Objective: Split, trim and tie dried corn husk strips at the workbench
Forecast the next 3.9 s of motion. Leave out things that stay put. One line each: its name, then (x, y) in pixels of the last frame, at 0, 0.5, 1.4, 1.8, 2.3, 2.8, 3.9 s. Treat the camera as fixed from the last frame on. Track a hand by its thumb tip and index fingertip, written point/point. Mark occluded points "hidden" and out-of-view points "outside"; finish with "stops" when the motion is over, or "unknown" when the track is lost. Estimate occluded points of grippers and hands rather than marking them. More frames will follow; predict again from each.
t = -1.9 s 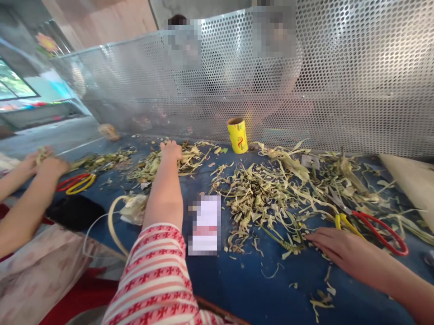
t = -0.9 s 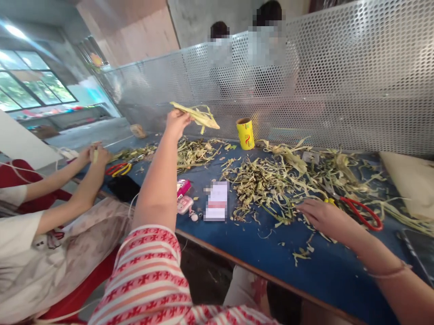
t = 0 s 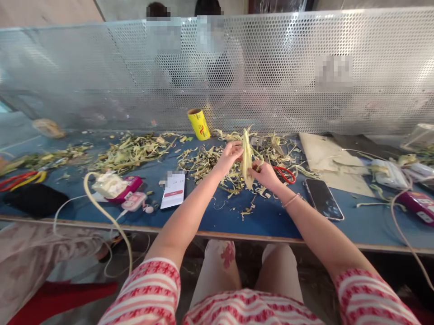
large pale green corn husk: (247, 160) (248, 157) (250, 153) (250, 151) (250, 151) (247, 151) (248, 148)
left hand: (245, 150)/(241, 144) (249, 161)/(244, 158) (247, 158)/(246, 155) (248, 156)/(246, 157) (249, 155)/(247, 159) (246, 156)/(245, 159) (245, 153)/(244, 158)
right hand: (250, 169)/(253, 171) (252, 164)/(254, 167) (254, 162)/(256, 164) (255, 159)/(257, 163) (257, 159)/(258, 161) (257, 159)/(255, 161) (265, 153)/(258, 161)

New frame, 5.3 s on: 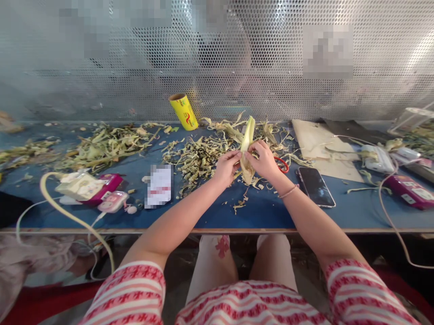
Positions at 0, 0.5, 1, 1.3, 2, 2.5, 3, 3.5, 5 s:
large pale green corn husk: (247, 148) (248, 148) (238, 145) (239, 147) (240, 149) (246, 152) (244, 151) (262, 139) (286, 137)
left hand: (244, 153)/(242, 154) (246, 155)/(244, 156) (241, 148)/(238, 158) (238, 147)/(238, 156) (239, 152)/(238, 160) (244, 149)/(242, 154) (237, 156)/(237, 150) (225, 151)/(229, 150) (199, 137)/(204, 139)
right hand: (247, 153)/(249, 155) (248, 154)/(245, 157) (247, 158)/(246, 164) (252, 156)/(253, 161) (245, 159)/(246, 164) (246, 152)/(247, 154) (246, 148)/(248, 150) (266, 139)/(269, 142) (285, 130)/(290, 132)

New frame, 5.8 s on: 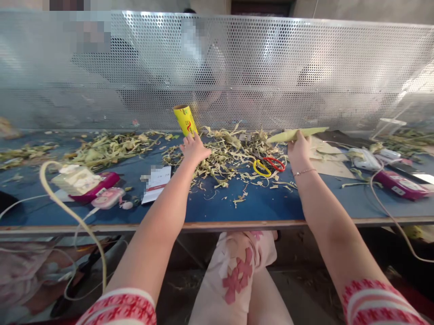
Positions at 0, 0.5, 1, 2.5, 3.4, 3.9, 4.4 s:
large pale green corn husk: (294, 135) (248, 141) (247, 138) (225, 141) (240, 148) (237, 149) (242, 151)
left hand: (207, 149)/(198, 134) (246, 160)/(244, 149) (243, 156)/(244, 147) (221, 147)/(226, 146) (232, 151)/(238, 154) (231, 152)/(237, 155) (236, 154)/(241, 156)
right hand: (298, 129)/(299, 130) (244, 145)/(249, 143) (245, 144)/(250, 141) (253, 146)/(258, 140) (265, 139)/(266, 143) (297, 136)/(297, 139) (252, 144)/(253, 145)

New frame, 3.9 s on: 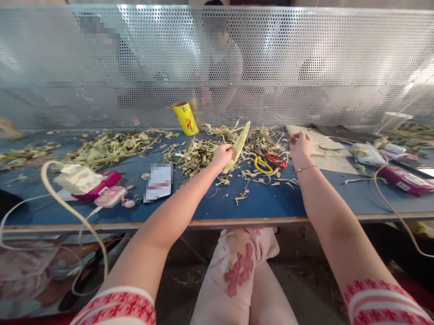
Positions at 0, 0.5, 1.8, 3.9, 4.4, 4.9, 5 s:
large pale green corn husk: (238, 146) (243, 148) (245, 143) (296, 133) (220, 100) (121, 142) (121, 142)
thin cream corn husk leaf: hidden hidden hidden (169, 123) (229, 157) (223, 149) (233, 146)
left hand: (232, 149)/(238, 152) (236, 151)/(242, 153) (241, 147)/(242, 148) (176, 123)/(180, 122) (229, 150)/(227, 146) unknown
right hand: (299, 131)/(299, 134) (253, 140)/(253, 141) (243, 144)/(249, 144) (287, 123)/(285, 126) (201, 108)/(202, 113) (216, 146)/(212, 142) (227, 148)/(230, 138)

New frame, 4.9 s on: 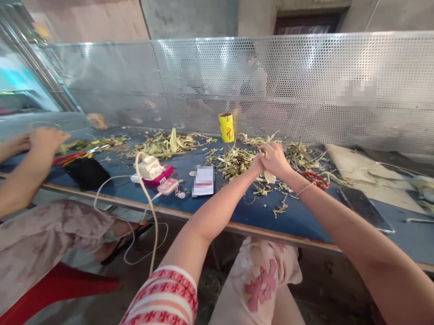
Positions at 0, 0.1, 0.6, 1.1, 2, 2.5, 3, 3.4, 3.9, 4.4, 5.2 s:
thin cream corn husk leaf: (267, 161) (274, 159) (278, 158) (278, 158) (280, 158) (276, 158) (272, 151) (270, 151) (273, 154) stops
right hand: (259, 157)/(257, 152) (269, 159)/(273, 151) (283, 157)/(283, 161) (282, 157)/(282, 161) (284, 159)/(287, 157) (279, 163)/(278, 162) (275, 163)/(272, 158) (274, 167)/(270, 157) (274, 169)/(270, 156) (273, 166)/(273, 156) (283, 161)/(281, 154)

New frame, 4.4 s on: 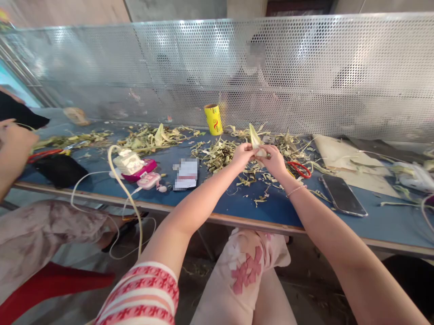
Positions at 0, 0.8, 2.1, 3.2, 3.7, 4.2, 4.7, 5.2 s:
thin cream corn husk leaf: (256, 142) (257, 144) (266, 140) (266, 144) (266, 142) (270, 146) (264, 150) (268, 160)
left hand: (260, 149)/(257, 148) (256, 149)/(258, 146) (265, 156)/(260, 151) (264, 149)/(263, 150) (264, 149)/(264, 150) (265, 150)/(262, 151) (259, 146)/(259, 147) (265, 156)/(265, 156)
right hand: (257, 157)/(257, 147) (265, 151)/(264, 145) (268, 146)/(272, 144) (266, 146)/(271, 145) (267, 146)/(271, 144) (269, 143)/(270, 151) (263, 147)/(268, 158) (273, 143)/(275, 146)

